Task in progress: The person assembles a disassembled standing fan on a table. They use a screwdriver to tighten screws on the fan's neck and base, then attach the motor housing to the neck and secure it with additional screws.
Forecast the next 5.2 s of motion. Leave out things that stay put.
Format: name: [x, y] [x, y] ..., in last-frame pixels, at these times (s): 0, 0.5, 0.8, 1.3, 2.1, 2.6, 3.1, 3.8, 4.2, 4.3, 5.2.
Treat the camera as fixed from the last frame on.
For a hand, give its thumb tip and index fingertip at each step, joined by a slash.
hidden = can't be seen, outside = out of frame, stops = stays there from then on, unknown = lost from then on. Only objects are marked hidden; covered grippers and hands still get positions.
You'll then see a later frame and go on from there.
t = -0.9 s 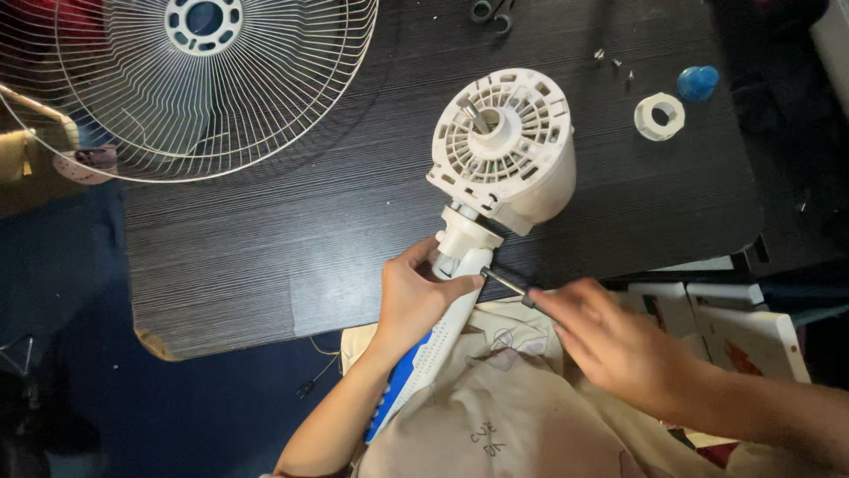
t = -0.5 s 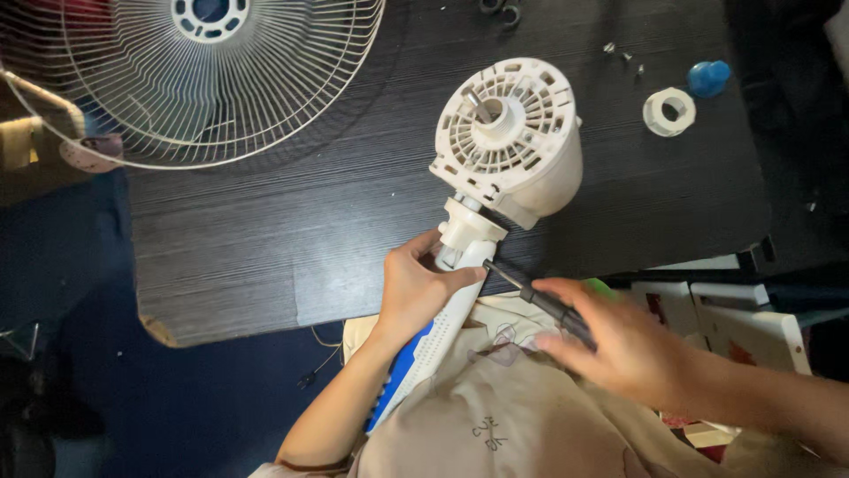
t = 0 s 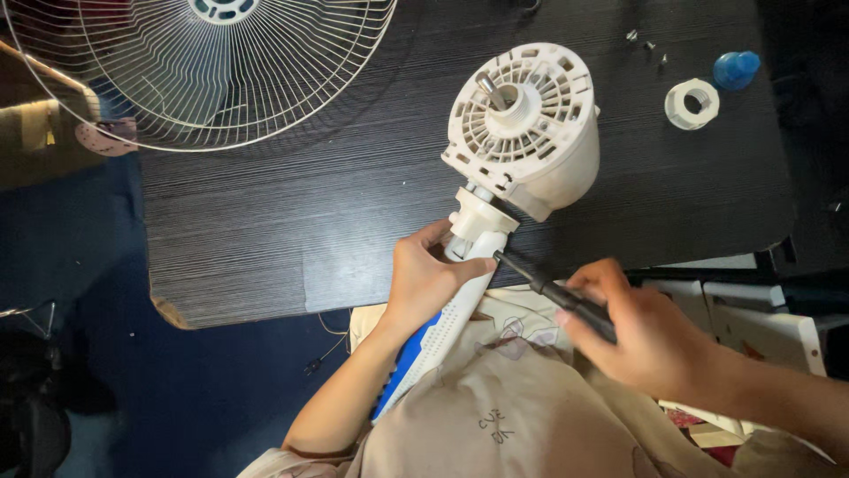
white fan body with motor housing and neck: [501, 174] [493, 170] [493, 175] [493, 175] [495, 174] [495, 173] [498, 173] [500, 175] [516, 184] [522, 187] [534, 194]
right hand: [565, 324]/[582, 287] [581, 339]/[610, 311] [580, 350]/[581, 302] [578, 348]/[601, 326] [579, 332]/[574, 294] [570, 309]/[581, 293] [561, 314]/[573, 277] [561, 307]/[563, 291] [553, 317]/[562, 286] [557, 319]/[560, 300] [540, 307]/[539, 287]

